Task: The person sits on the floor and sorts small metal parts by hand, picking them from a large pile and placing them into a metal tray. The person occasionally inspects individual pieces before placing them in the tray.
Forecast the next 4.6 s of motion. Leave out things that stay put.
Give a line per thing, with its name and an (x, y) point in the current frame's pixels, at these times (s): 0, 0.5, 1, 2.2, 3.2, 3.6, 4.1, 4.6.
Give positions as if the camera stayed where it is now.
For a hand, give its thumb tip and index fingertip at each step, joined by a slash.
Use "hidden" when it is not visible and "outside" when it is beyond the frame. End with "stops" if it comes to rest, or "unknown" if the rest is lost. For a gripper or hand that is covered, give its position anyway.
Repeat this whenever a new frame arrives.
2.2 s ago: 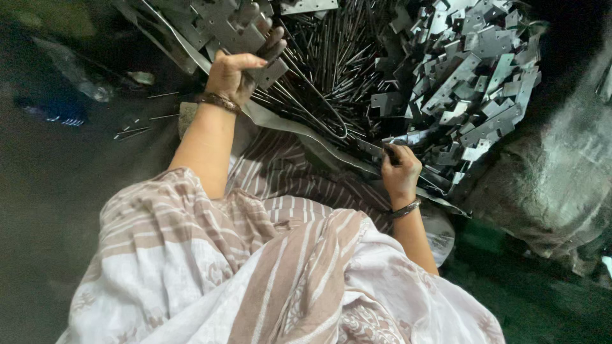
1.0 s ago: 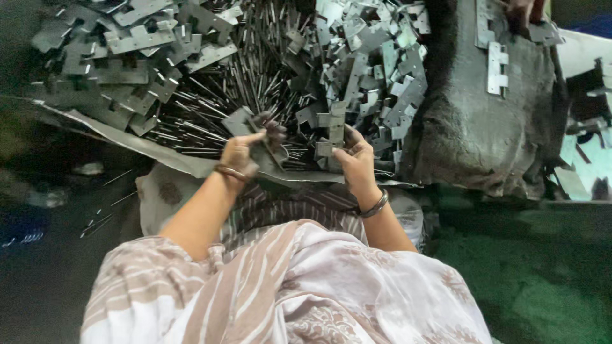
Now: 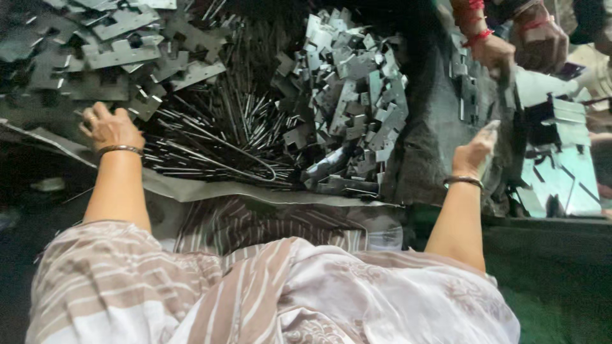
steel hinge leaf: (488, 148) (488, 186) stops
steel hinge leaf: (491, 148) (495, 190) stops
steel hinge leaf: hidden (183, 145) (191, 138) (264, 131) (320, 174) (501, 137) (467, 150) hidden
steel hinge leaf: hidden hidden (316, 179) (329, 157) (326, 173) (507, 139) (475, 153) hidden
steel hinge leaf: hidden hidden hidden hidden hidden hidden (163, 154) (136, 121)
left hand: (141, 134)/(119, 115) (189, 147)/(181, 140) (191, 151)/(194, 129) (263, 131)/(266, 121) (234, 149)/(221, 134) (135, 170)/(119, 150) (176, 164)/(149, 149) (170, 132)/(148, 91)
right hand: (475, 143)/(497, 121) (343, 146)/(347, 118) (319, 168)/(325, 152) (338, 168)/(337, 159) (338, 177)/(329, 159) (489, 157)/(512, 142) (371, 140)/(379, 127) (342, 141)/(348, 131)

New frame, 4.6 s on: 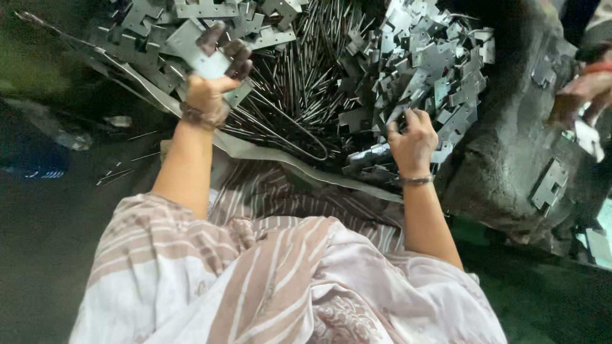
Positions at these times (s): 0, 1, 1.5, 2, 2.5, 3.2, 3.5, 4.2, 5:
steel hinge leaf: (208, 63) (287, 83) (335, 142) (534, 129) (516, 173) hidden hidden hidden hidden
steel hinge leaf: (402, 119) (374, 134) (347, 141) (537, 131) (524, 178) hidden hidden hidden hidden
steel hinge leaf: hidden hidden hidden hidden (254, 125) (299, 144) (304, 137) (304, 137) hidden
steel hinge leaf: hidden hidden hidden hidden hidden hidden (198, 97) (223, 100) (323, 140)
steel hinge leaf: hidden hidden hidden hidden hidden hidden (365, 139) (371, 151) (343, 133)
left hand: (235, 81)/(222, 38) (302, 64)/(311, 69) (328, 123)/(312, 89) (179, 106)/(158, 83) (252, 146)/(250, 121) (285, 136)/(281, 118) (221, 102)/(230, 58) (221, 102)/(227, 96) (315, 116)/(330, 117)
right hand: (395, 123)/(404, 113) (382, 134)/(389, 107) (352, 160)/(354, 133) (508, 155)/(538, 135) (413, 108)/(447, 86) (405, 127)/(413, 110) (382, 142)/(383, 131) (397, 142)/(397, 137) (340, 138)/(351, 99)

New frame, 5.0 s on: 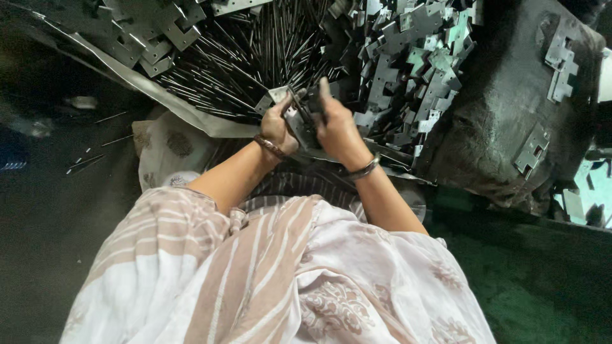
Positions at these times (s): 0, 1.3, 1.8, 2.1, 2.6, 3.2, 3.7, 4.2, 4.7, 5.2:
steel hinge leaf: (295, 117) (473, 116) (473, 116) (473, 116) hidden hidden hidden hidden hidden hidden
steel hinge leaf: (310, 107) (481, 119) (481, 119) (481, 119) hidden hidden hidden hidden hidden hidden
steel hinge leaf: hidden (191, 97) (182, 54) (261, 112) (224, 80) (276, 108) (349, 110) (507, 98) (494, 115) hidden
steel hinge leaf: hidden hidden (357, 128) (363, 124) (385, 117) (283, 117) (361, 109) (511, 99) (503, 117) hidden
steel hinge leaf: hidden hidden hidden hidden hidden hidden hidden (166, 52) (152, 65) (224, 103)
steel hinge leaf: hidden hidden hidden hidden hidden hidden hidden hidden (371, 122) (366, 109)
left hand: (289, 94)/(304, 94) (184, 82)/(165, 73) (158, 30)/(172, 32) (256, 122)/(254, 111) (235, 92)/(239, 86) (284, 86)/(307, 101) (182, 75)/(167, 45) (140, 69)/(147, 63) (161, 62)/(160, 72) (225, 109)/(230, 107)
right hand: (316, 115)/(322, 73) (360, 131)/(359, 102) (375, 128)/(371, 118) (385, 121)/(380, 112) (417, 95)/(416, 96) (295, 126)/(288, 90) (363, 118)/(362, 91) (493, 127)/(518, 96) (368, 144)/(363, 138) (387, 114)/(393, 99)

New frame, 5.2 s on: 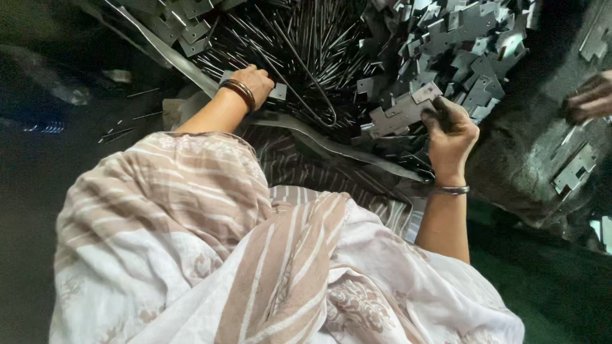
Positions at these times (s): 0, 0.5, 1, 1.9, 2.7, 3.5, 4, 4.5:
steel hinge leaf: (258, 86) (257, 82) (219, 53) (349, 95) (561, 102) (539, 140) stops
steel hinge leaf: (406, 108) (444, 126) (463, 139) (362, 93) (565, 104) (549, 144) stops
steel hinge leaf: hidden hidden hidden hidden (213, 79) (224, 32) (254, 83) (298, 107)
steel hinge leaf: hidden hidden hidden hidden hidden (372, 115) (437, 124) (337, 91)
left hand: (257, 93)/(262, 90) (265, 87)/(264, 86) (220, 35)/(229, 47) (188, 30)/outside (214, 103)/(209, 85) (235, 47)/(246, 32) (249, 82)/(249, 83) (311, 97)/(332, 84)
right hand: (425, 114)/(434, 99) (455, 128)/(466, 110) (464, 138)/(478, 128) (382, 111)/(382, 84) (525, 135)/(560, 107) (383, 118)/(380, 106) (461, 107)/(453, 93) (344, 116)/(349, 86)

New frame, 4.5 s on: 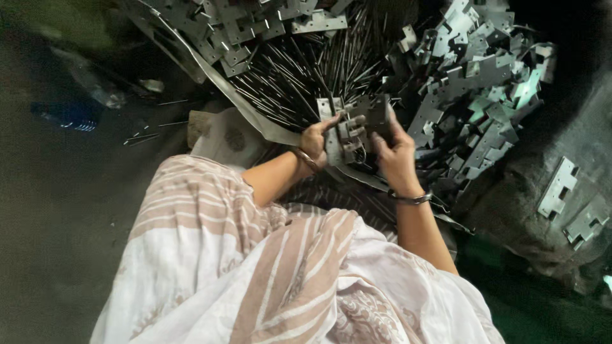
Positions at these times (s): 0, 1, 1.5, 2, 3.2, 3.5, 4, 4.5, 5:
U-shaped metal wire: (324, 113) (324, 113) (324, 113) (324, 113) (324, 113) (324, 113) (303, 107) (265, 74) (223, 38)
steel hinge leaf: (333, 129) (467, 143) (566, 121) (564, 139) hidden hidden hidden hidden hidden
steel hinge leaf: (371, 117) (478, 146) (570, 124) (573, 144) hidden hidden hidden hidden hidden
steel hinge leaf: hidden hidden hidden hidden (285, 61) (280, 53) (304, 106) (279, 82) (256, 59)
steel hinge leaf: hidden hidden hidden hidden (400, 110) (405, 105) (399, 113) (401, 110) (409, 120)
left hand: (341, 121)/(359, 111) (215, 88)/(196, 66) (208, 93)/(195, 77) (270, 99)/(264, 88) (284, 70)/(279, 65) (276, 60)/(276, 49) (294, 106)/(298, 105) unknown
right hand: (370, 140)/(376, 114) (459, 158)/(464, 141) (535, 156)/(558, 130) (467, 108)/(475, 92) (404, 106)/(418, 89) (416, 103)/(422, 95) (414, 102)/(420, 94) (417, 110)/(423, 100) (420, 123)/(426, 113)

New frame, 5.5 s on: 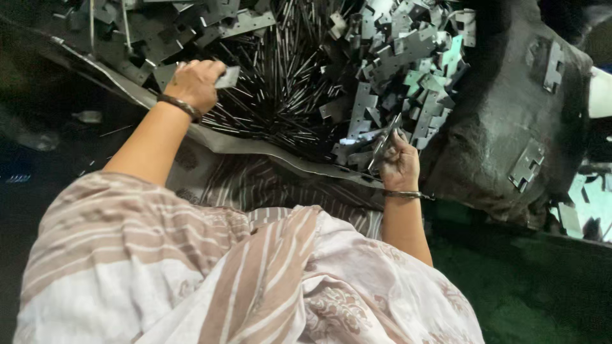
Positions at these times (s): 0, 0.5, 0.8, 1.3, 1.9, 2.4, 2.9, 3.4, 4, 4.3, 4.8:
steel hinge leaf: (210, 76) (299, 138) (317, 129) (560, 130) (542, 153) stops
steel hinge leaf: (384, 143) (340, 113) (326, 128) (562, 131) (550, 156) stops
steel hinge leaf: hidden hidden hidden hidden (242, 107) (180, 124) (228, 106) (221, 81) (327, 132) (377, 148) (576, 123)
steel hinge leaf: hidden hidden hidden hidden hidden (396, 87) (368, 152) (359, 140) (340, 153) (388, 146) (580, 124)
left hand: (220, 85)/(224, 78) (306, 126)/(312, 105) (327, 121)/(330, 120) (182, 127)/(173, 103) (245, 133)/(234, 117) (185, 97)/(176, 83) (239, 107)/(242, 102) (241, 88)/(231, 96) (334, 112)/(340, 125) (244, 67)/(221, 44) (190, 80)/(164, 44)
right hand: (393, 131)/(392, 127) (340, 125)/(350, 86) (342, 150)/(337, 119) (533, 147)/(564, 124) (399, 102)/(421, 75) (396, 113)/(403, 98) (361, 168)/(363, 152) (371, 160)/(371, 144) (338, 160)/(341, 134) (395, 163)/(392, 140) (546, 151)/(576, 134)

